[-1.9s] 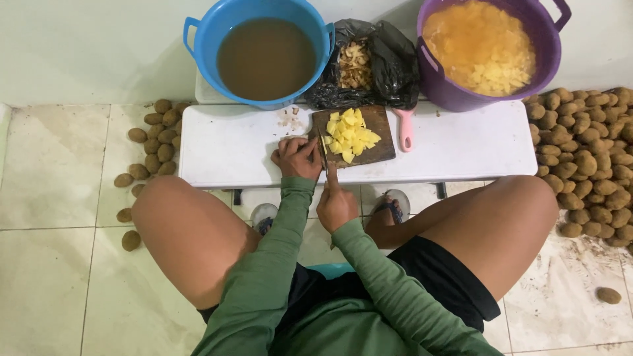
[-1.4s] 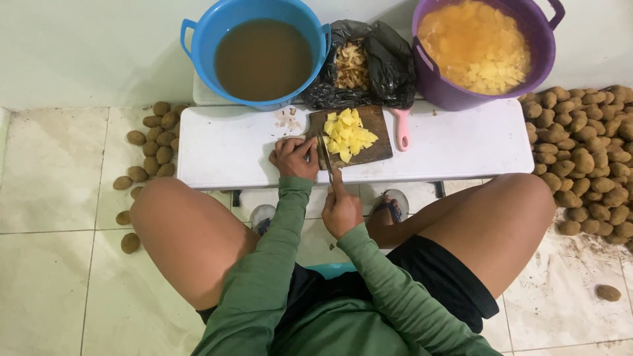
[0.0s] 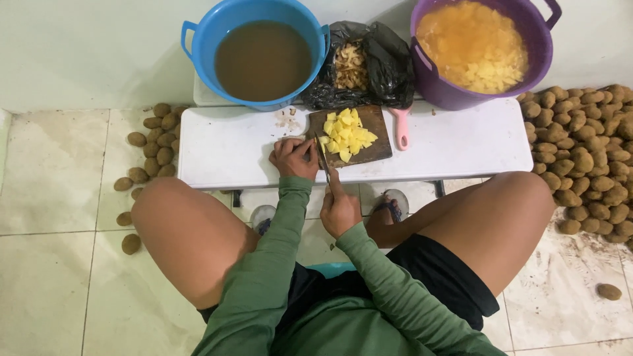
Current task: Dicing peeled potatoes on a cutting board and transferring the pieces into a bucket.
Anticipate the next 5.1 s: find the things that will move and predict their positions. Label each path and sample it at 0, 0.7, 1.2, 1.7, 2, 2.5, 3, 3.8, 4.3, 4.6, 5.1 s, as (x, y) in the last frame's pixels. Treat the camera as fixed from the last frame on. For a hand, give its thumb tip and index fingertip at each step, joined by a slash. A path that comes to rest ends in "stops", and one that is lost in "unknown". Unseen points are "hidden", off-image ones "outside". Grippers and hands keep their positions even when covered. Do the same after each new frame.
kitchen knife: (324, 161) (323, 156) (323, 159) (336, 160) (348, 155) (362, 162) (416, 148) (407, 152) (410, 162) (334, 167) (351, 151)
peeled potato chunk: hidden hidden hidden hidden hidden hidden hidden hidden (342, 98) (302, 137) (305, 143)
left hand: (311, 144)/(313, 143) (310, 142)/(312, 143) (311, 143)/(313, 141) (313, 142)/(313, 144) (341, 145)/(316, 125) (339, 132)/(315, 116) (361, 114)/(352, 119) (376, 115)/(361, 113) (352, 100)/(351, 90) (294, 131)/(291, 124) (300, 140)/(298, 133)
right hand: (330, 195)/(329, 166) (330, 193)/(331, 165) (325, 189)/(326, 161) (347, 186)/(341, 160) (362, 174)/(347, 159) (384, 186)/(368, 176) (423, 167)/(428, 151) (416, 169)/(420, 154) (409, 171)/(413, 154) (354, 192)/(343, 173) (363, 175)/(355, 155)

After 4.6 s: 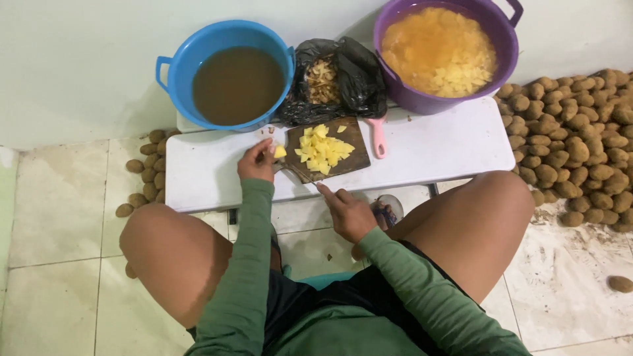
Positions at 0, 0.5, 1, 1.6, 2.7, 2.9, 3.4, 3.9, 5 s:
kitchen knife: (309, 180) (326, 163) (328, 165) (313, 166) (311, 163) (311, 166) (310, 164) (312, 168) (312, 169)
peeled potato chunk: (280, 152) (284, 158) (285, 158) (288, 164) (301, 154) stops
left hand: (272, 148)/(268, 141) (279, 156)/(276, 149) (281, 157)/(278, 150) (290, 166)/(291, 153) (301, 157)/(301, 153) stops
right hand: (331, 203)/(318, 185) (340, 185)/(330, 166) (346, 185)/(339, 166) (330, 192)/(320, 172) (323, 201)/(322, 172) (322, 199)/(321, 173) (320, 195)/(319, 168) (325, 206)/(323, 178) (325, 206)/(324, 177)

